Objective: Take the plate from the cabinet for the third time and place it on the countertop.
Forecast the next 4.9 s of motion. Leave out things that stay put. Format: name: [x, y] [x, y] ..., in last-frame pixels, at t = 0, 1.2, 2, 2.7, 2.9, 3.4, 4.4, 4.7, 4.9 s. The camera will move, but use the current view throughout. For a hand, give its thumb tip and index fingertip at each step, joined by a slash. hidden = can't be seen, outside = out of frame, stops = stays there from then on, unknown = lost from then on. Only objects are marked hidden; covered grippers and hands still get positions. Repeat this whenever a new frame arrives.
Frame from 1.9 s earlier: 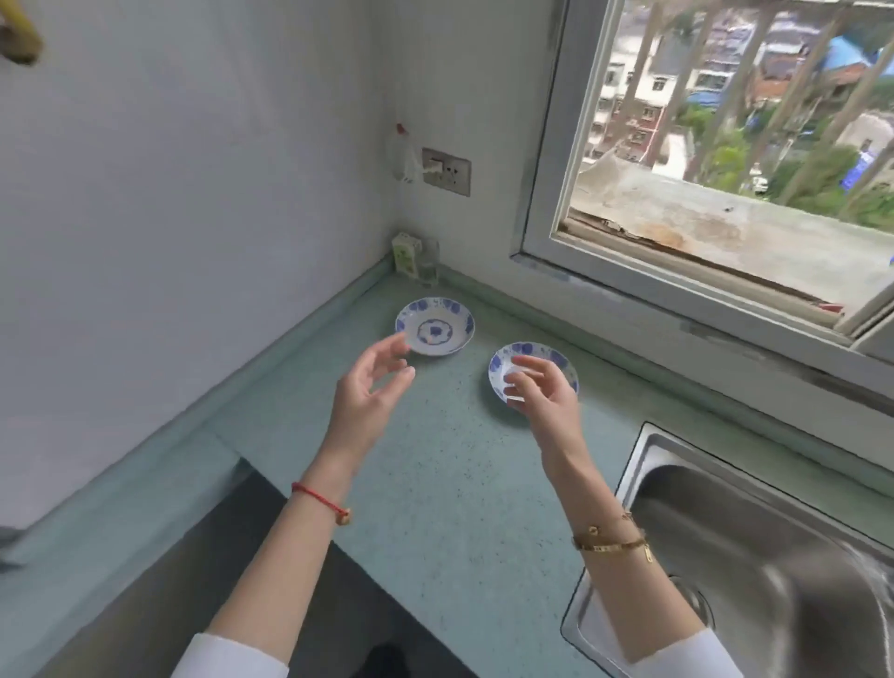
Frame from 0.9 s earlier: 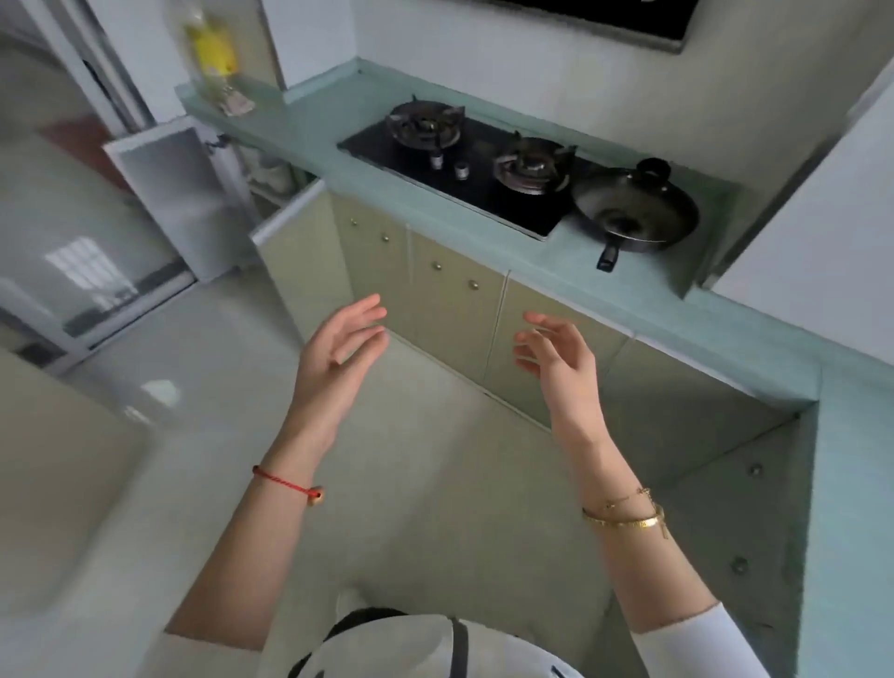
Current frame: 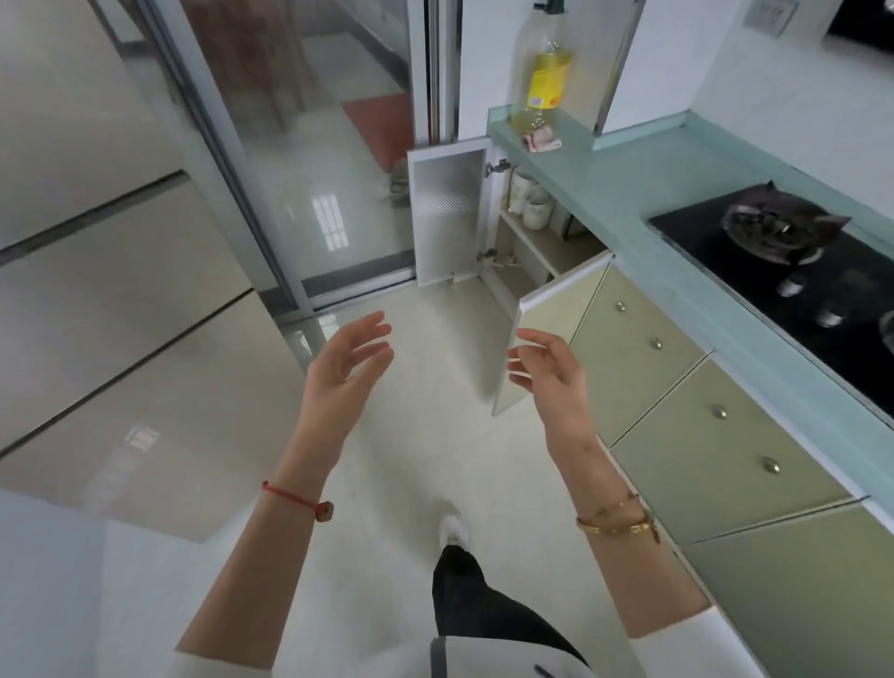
white plate with green leaf pattern: hidden hidden [554, 301] [554, 301] [557, 308] [559, 311] [534, 290] [531, 258] [533, 224]
left hand: [388, 351]/[383, 318] [445, 115]/[452, 107] [513, 204]/[522, 200] [538, 300]/[542, 296] [548, 305]/[551, 299] [546, 310]/[556, 307] [519, 292]/[533, 287] [514, 260]/[527, 258] [513, 232]/[533, 227]
right hand: [525, 354]/[517, 338] [501, 148]/[504, 146] [544, 234]/[545, 231] [556, 331]/[558, 332] [568, 333]/[571, 336] [567, 331]/[575, 336] [546, 320]/[553, 318] [540, 295]/[550, 298] [540, 268]/[550, 268]

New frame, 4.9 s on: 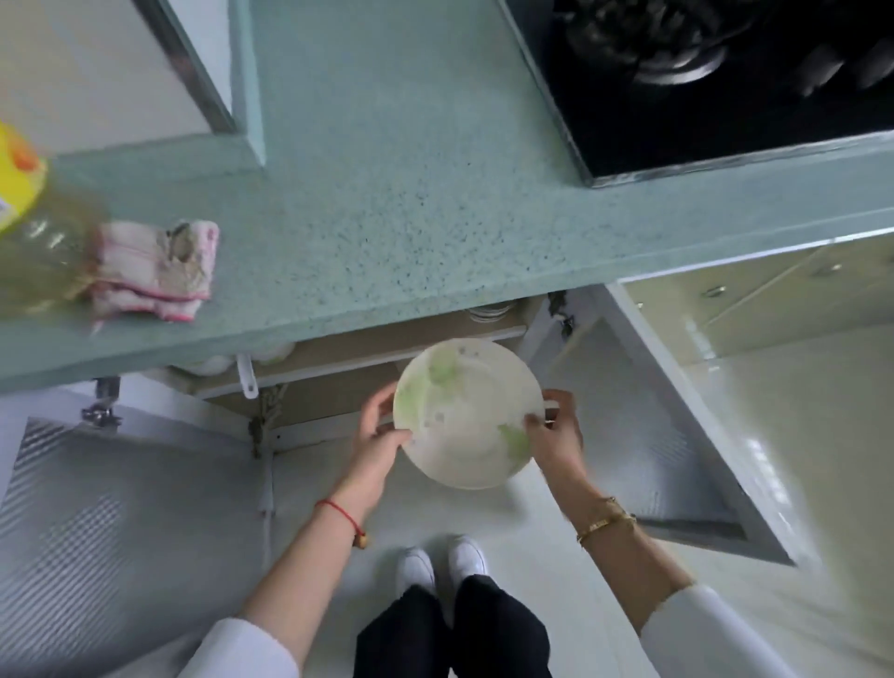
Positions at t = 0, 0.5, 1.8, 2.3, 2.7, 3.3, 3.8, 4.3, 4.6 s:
white plate with green leaf pattern: [468, 414] [740, 350] hidden hidden outside outside outside outside outside
left hand: [406, 445]/[399, 390] [536, 369]/[548, 259] unknown
right hand: [532, 421]/[537, 399] [809, 420]/[849, 367] unknown

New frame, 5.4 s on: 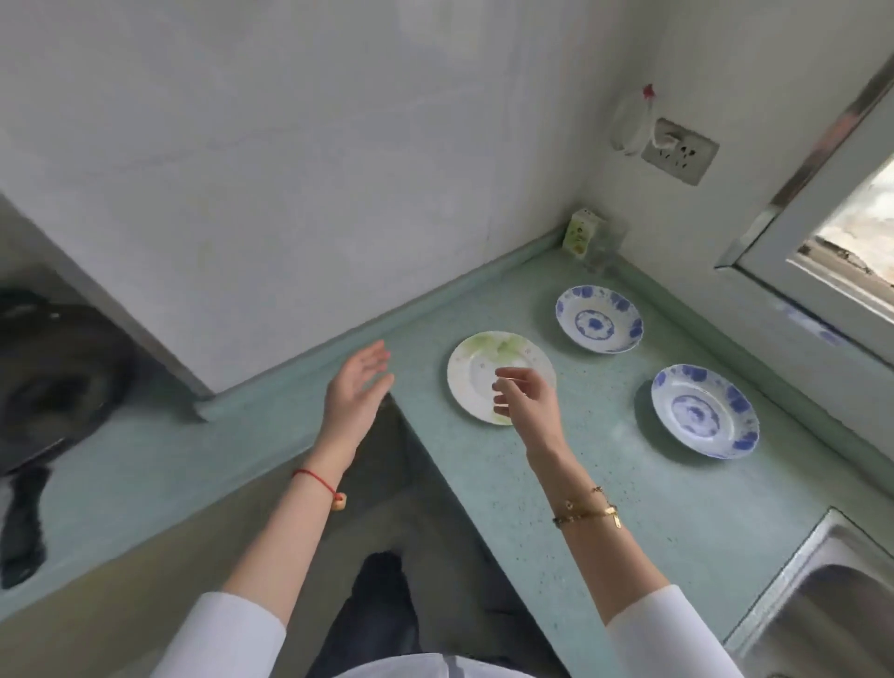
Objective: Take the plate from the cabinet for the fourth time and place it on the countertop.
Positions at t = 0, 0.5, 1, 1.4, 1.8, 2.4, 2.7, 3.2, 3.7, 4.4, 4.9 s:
left hand: [389, 380]/[383, 350] outside unknown
right hand: [504, 385]/[498, 376] [181, 610]/[165, 606] unknown

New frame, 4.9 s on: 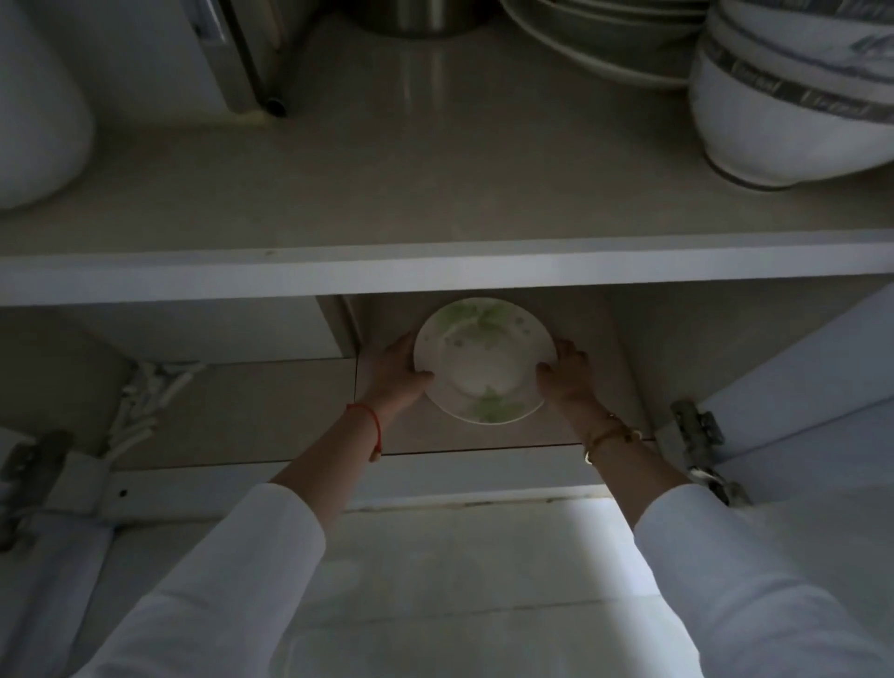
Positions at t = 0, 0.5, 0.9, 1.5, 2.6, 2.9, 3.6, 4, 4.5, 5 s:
white plate with green leaf pattern: [485, 361] [492, 404] hidden hidden hidden hidden hidden hidden hidden hidden
left hand: [428, 382]/[427, 347] [409, 427]/[424, 370] outside/[341, 478] unknown
right hand: [544, 367]/[557, 345] [562, 417]/[568, 391] [844, 631]/[816, 522] unknown

